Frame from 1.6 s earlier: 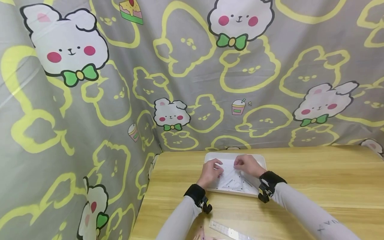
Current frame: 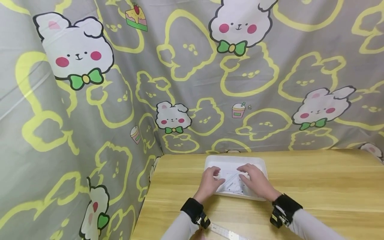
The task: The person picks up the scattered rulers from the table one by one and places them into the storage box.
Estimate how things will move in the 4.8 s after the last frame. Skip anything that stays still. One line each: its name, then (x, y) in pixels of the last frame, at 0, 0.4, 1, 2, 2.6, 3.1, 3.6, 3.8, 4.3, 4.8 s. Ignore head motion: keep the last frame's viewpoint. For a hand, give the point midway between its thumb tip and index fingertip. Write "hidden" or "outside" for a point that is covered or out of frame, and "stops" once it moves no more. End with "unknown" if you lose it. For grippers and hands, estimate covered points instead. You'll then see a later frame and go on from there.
clear straight ruler: (228, 233) (228, 233) (233, 237) (237, 238) (233, 230) (238, 206) (245, 189) (245, 180) (245, 169) (243, 165)
left hand: (226, 175) (225, 190) (233, 236) (230, 238) (226, 228) (231, 208) (238, 187) (240, 183) (237, 171) (237, 163)
right hand: (243, 173) (252, 203) outside outside (253, 233) (256, 207) (260, 187) (261, 180) (261, 170) (257, 168)

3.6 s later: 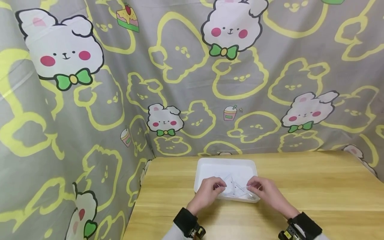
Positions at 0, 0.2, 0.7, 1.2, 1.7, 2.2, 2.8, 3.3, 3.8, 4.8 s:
clear straight ruler: (236, 191) (237, 182) (237, 171) (234, 166) (233, 164) (230, 164) (229, 165) (234, 166) stops
left hand: (230, 189) (232, 185) (229, 173) (228, 165) (223, 163) (224, 165) (222, 171) (223, 172) (215, 186) (180, 231)
right hand: (251, 188) (252, 181) (252, 171) (248, 170) (251, 168) (251, 165) (247, 168) (247, 172) (240, 197) (187, 229)

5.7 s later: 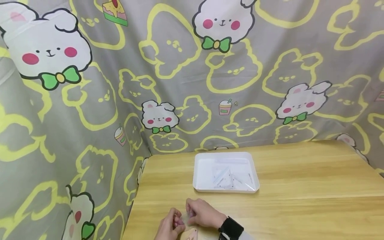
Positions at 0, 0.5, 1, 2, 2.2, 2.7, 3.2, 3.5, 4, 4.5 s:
clear semicircular protractor: (185, 217) (209, 192) (237, 174) (240, 168) stops
left hand: (188, 222) (208, 198) (234, 174) (236, 168) (235, 169) (227, 171) (219, 226) outside outside (216, 236)
right hand: (192, 218) (215, 195) (243, 175) (247, 170) (247, 170) (242, 174) (240, 225) (244, 239) outside (244, 235)

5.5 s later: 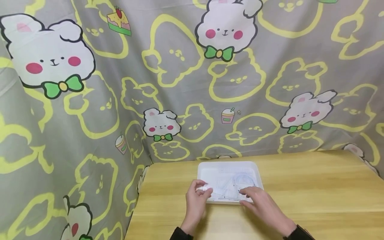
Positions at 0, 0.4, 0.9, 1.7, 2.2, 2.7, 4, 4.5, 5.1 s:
clear straight ruler with pink print: (225, 194) (222, 178) (220, 171) stops
left hand: (213, 187) (213, 179) (212, 175) (216, 173) stops
right hand: (244, 198) (240, 181) (236, 172) (235, 170) (233, 169) (233, 167) outside outside outside

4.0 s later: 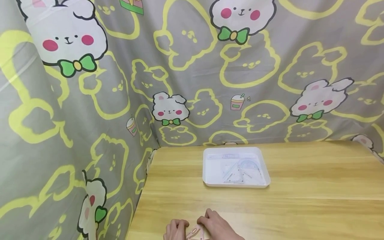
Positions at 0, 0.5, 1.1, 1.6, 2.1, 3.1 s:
pink triangular set square: (196, 233) (197, 234) (198, 233) (201, 208) (210, 180) (213, 172)
right hand: (201, 235) (199, 236) (203, 229) (210, 204) (221, 186) (222, 173)

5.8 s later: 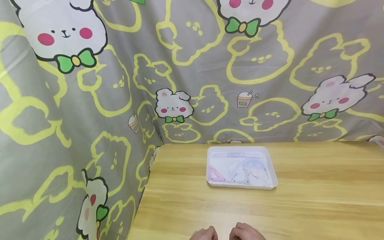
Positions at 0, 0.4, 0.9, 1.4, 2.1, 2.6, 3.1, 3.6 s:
narrow pink triangular set square: hidden (223, 239) (222, 222) (225, 195) (225, 166) stops
left hand: outside outside (217, 215) (224, 182) (228, 158) (224, 154) (222, 155) (222, 157)
right hand: outside outside (240, 232) (236, 203) (233, 167) (230, 162) stops

